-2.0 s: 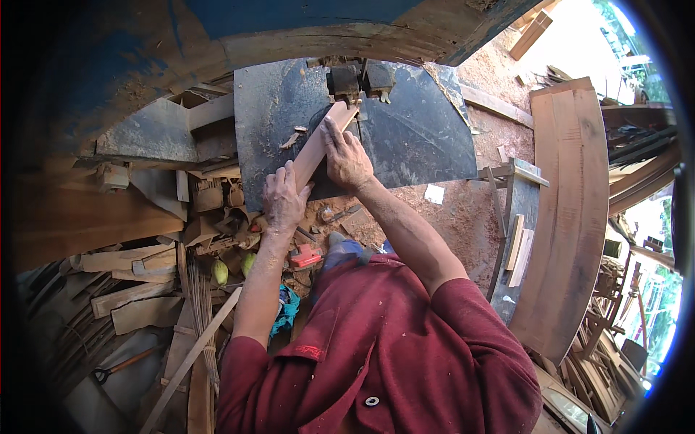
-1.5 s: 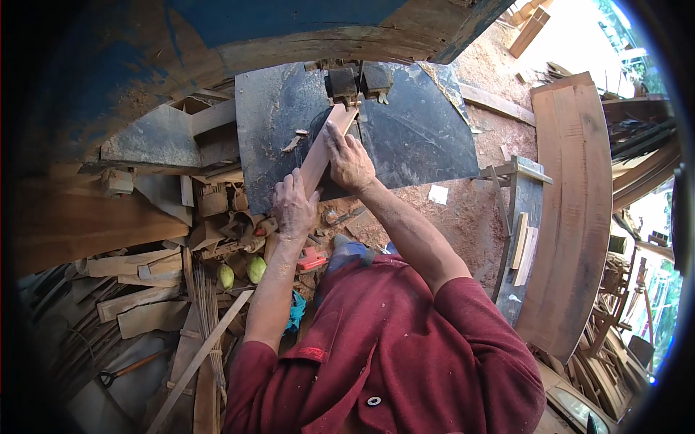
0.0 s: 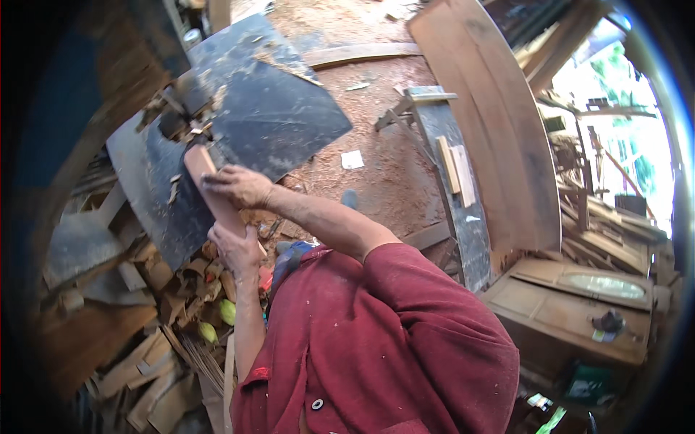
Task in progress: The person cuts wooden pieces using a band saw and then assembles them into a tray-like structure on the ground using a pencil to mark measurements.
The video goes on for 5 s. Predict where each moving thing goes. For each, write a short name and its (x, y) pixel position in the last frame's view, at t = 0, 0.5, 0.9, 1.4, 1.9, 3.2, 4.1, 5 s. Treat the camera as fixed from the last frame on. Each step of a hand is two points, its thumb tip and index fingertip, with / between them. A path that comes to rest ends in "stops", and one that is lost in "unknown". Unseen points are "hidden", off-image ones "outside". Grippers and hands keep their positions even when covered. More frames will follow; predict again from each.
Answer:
pinkish wooden block: (218, 199) (291, 204) (436, 165) (466, 175) stops
tan wooden block: (447, 165) (447, 165) (447, 165) (447, 165) (426, 168) (205, 200) (199, 195) (198, 191)
left hand: (250, 225)/(219, 222) (340, 230)/(323, 223) (405, 222)/(395, 198) (368, 242)/(354, 230) (407, 213)/(391, 197) (220, 236)/(194, 226) (211, 231)/(188, 222) (210, 230)/(187, 219)
right hand: (232, 202)/(208, 187) (309, 240)/(307, 200) (438, 182)/(442, 169) (444, 172)/(453, 162) (425, 166)/(430, 163) (223, 204)/(204, 189) (217, 198)/(197, 186) (214, 195)/(197, 183)

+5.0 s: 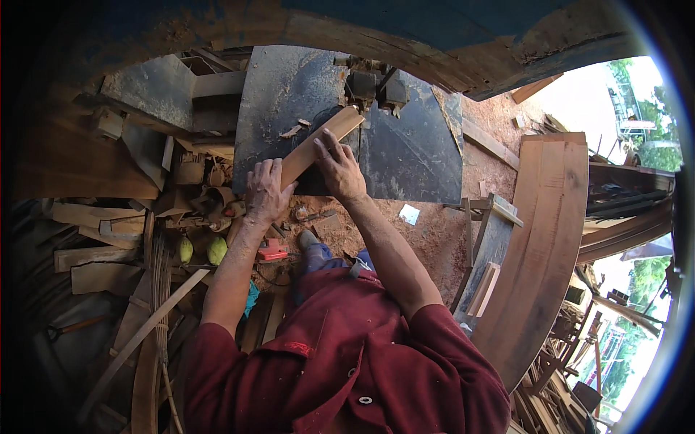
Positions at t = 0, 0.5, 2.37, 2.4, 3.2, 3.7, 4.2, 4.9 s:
tan wooden block: (314, 148) (314, 146) (316, 148) (315, 148) (322, 152) (326, 153) (330, 158) (418, 162)
left hand: (292, 185)/(282, 159) (294, 185)/(282, 159) (299, 188)/(287, 162) (299, 188)/(287, 162) (310, 196)/(292, 171) (316, 199)/(297, 178) (335, 212)/(314, 189) (369, 235)/(368, 218)
right hand: (322, 163)/(318, 141) (322, 163)/(319, 141) (328, 163)/(323, 141) (328, 163)/(323, 141) (331, 167)/(328, 144) (331, 168)/(329, 146) (321, 180)/(329, 159) (419, 173)/(415, 156)

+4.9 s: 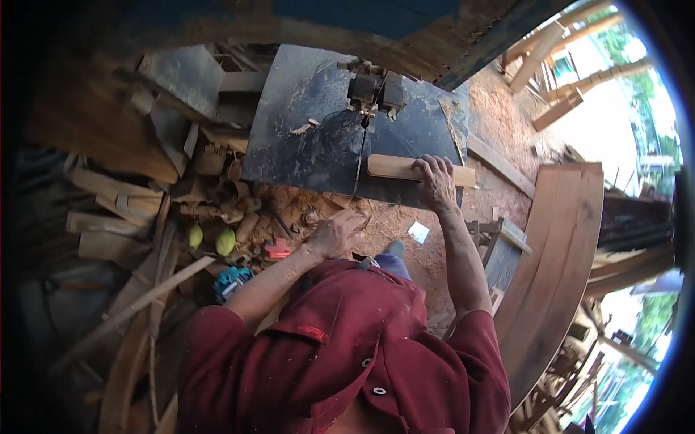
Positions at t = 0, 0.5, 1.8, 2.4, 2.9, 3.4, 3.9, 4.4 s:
tan wooden block: (420, 170) (418, 145) (415, 127) (416, 127) (422, 138) (441, 206) (464, 267) (438, 301)
left hand: (363, 235)/(364, 219) (400, 214)/(398, 192) unknown
right hand: (421, 181)/(416, 164) (410, 156)/(404, 135) (408, 135)/(399, 118) (409, 133)/(399, 118) (415, 140)/(409, 120) (429, 227)/(451, 208) (479, 264)/(468, 257) (436, 295)/(439, 292)

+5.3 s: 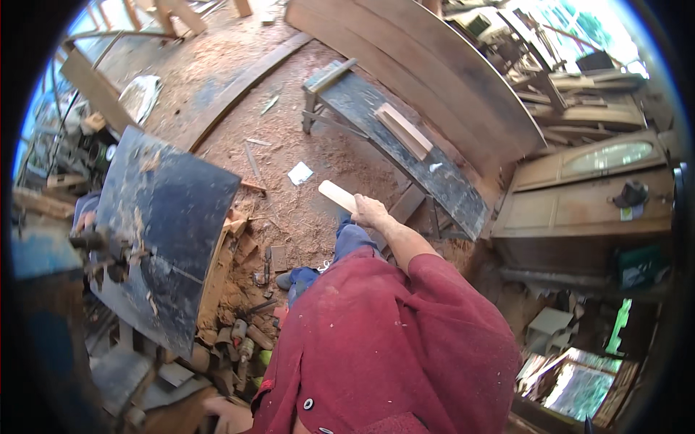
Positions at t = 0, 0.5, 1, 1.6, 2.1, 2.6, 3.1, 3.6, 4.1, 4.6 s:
pinkish wooden block: (407, 128) (407, 128) (402, 130) (388, 136) (392, 141) (461, 201) (519, 302) (426, 334) (479, 352) hidden
tan wooden block: (350, 203) (401, 134) (394, 135) (371, 137) (370, 130) (461, 177) (515, 219) (478, 222) (528, 285) (524, 291)
pair of pale wooden blocks: (400, 135) hidden hidden (384, 134) (391, 132) (463, 190) (526, 292) (429, 326) hidden hidden
left hand: (228, 322)/(217, 318) (288, 274)/(284, 273) (361, 192)/(355, 195) (367, 129)/(359, 141) (375, 127)/(373, 133) (463, 185)/(462, 185) (513, 233)/(515, 226) (476, 237)/(468, 226) (532, 291)/(528, 287) (522, 298)/(519, 295)
right hand: (357, 217)/(359, 203) (400, 144)/(404, 130) (398, 149)/(402, 128) (373, 138)/(390, 140) (384, 132)/(388, 140) (457, 197)/(456, 201) (517, 298)/(515, 302) (424, 331)/(421, 330) (477, 350)/(469, 350) (502, 361)/(496, 360)

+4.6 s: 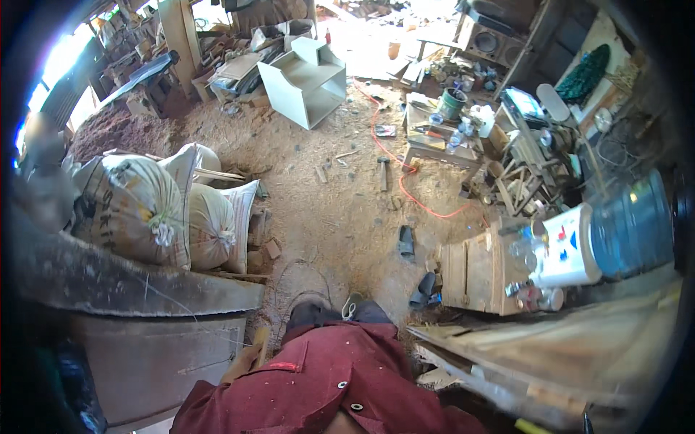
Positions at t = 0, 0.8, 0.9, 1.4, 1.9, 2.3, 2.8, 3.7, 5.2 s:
pinkish wooden block: hidden hidden hidden (417, 93) (401, 42) (405, 37) (411, 33) hidden (355, 3)
tan wooden block: (258, 349) (324, 113) (333, 92) (348, 50) (354, 33) (343, 40) (352, 24) (354, 32) (347, 23)
left hand: (269, 344)/(269, 346) (333, 102)/(332, 109) (338, 81)/(340, 90) (352, 45)/(355, 51) (356, 29)/(358, 32) (345, 37)/(345, 42) (354, 21)/(354, 25) (357, 31)/(353, 33) (351, 22)/(349, 24)
right hand: (394, 348)/(395, 339) (411, 173)/(413, 179) (409, 157)/(411, 163) (418, 90)/(419, 96) (402, 40)/(403, 45) (405, 35)/(406, 40) (411, 30)/(413, 35) (395, 28)/(395, 32) (356, 2)/(354, 5)

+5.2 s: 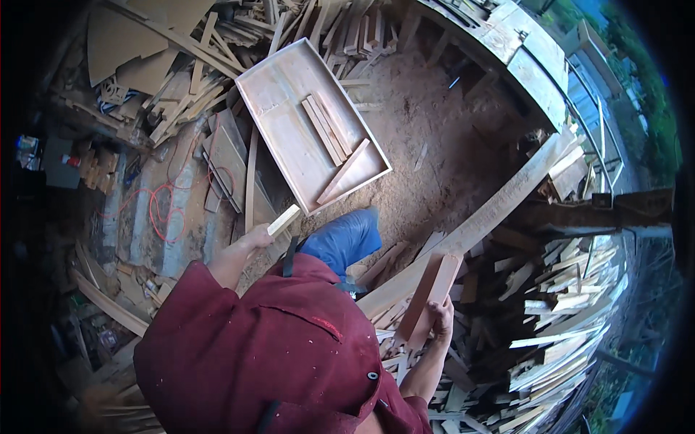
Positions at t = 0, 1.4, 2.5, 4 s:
pinkish wooden block: (433, 299) (365, 53) (287, 90) (302, 83)
tan wooden block: (274, 228) (425, 165) (355, 161) (371, 158)
pair of pale wooden blocks: (418, 298) (364, 64) (292, 96) (302, 94)
left hand: (274, 244)/(272, 236) (415, 163)/(416, 165) (353, 162)/(351, 163) (389, 155)/(355, 152)
right hand: (434, 305)/(437, 290) (357, 47)/(354, 53) (297, 94)/(285, 92) (382, 160)/(377, 165)

